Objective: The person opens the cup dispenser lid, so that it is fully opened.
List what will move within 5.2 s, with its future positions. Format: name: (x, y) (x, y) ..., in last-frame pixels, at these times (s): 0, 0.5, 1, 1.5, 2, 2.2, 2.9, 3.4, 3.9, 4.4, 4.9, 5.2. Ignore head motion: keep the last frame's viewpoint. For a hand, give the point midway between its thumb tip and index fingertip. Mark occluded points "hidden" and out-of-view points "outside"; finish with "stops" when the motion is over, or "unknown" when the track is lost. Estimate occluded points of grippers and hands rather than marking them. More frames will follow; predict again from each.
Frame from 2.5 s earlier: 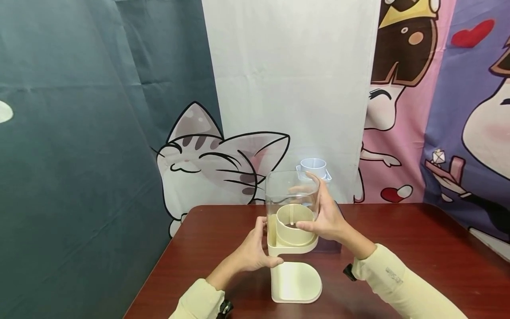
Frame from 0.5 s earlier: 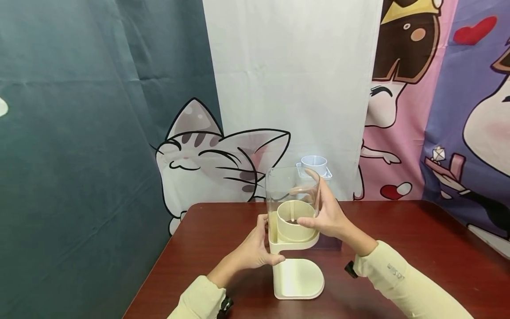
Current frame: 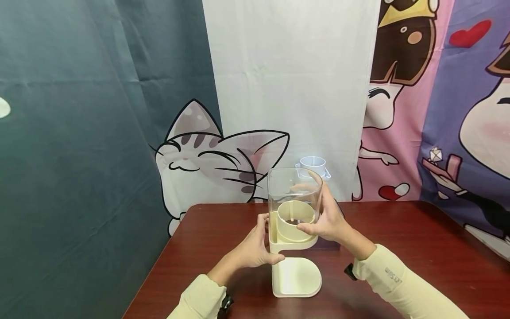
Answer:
cream cup dispenser stand: (292, 248) (294, 249) (294, 248) (293, 248) (294, 247) (295, 248) (295, 248) (293, 243) (284, 239) (278, 237) (276, 236) (276, 233)
clear plastic dispenser lid: (294, 202) (299, 203) (298, 201) (296, 201) (295, 200) (300, 201) (303, 194) (321, 184) (329, 185) (332, 191) (328, 200) (327, 202)
left hand: (279, 238) (283, 239) (282, 239) (282, 239) (282, 239) (283, 239) (283, 239) (280, 232) (266, 227) (260, 218) (266, 214) (265, 212)
right hand: (301, 197) (305, 199) (304, 196) (303, 194) (303, 194) (308, 198) (310, 189) (332, 175) (343, 177) (345, 184) (341, 197) (339, 200)

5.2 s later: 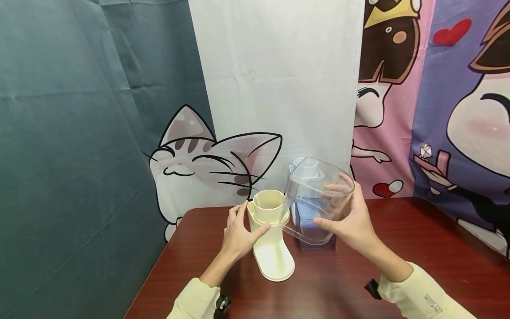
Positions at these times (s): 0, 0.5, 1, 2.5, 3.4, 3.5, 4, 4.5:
cream cup dispenser stand: (269, 234) (268, 227) (266, 216) (265, 194) (265, 194) (265, 194) (265, 194) hidden
clear plastic dispenser lid: (316, 201) (313, 209) (303, 226) (270, 233) (272, 237) (272, 237) (270, 231) hidden
left hand: (257, 214) (256, 206) (254, 196) (253, 177) stops
right hand: (327, 199) (323, 205) (313, 218) (275, 225) stops

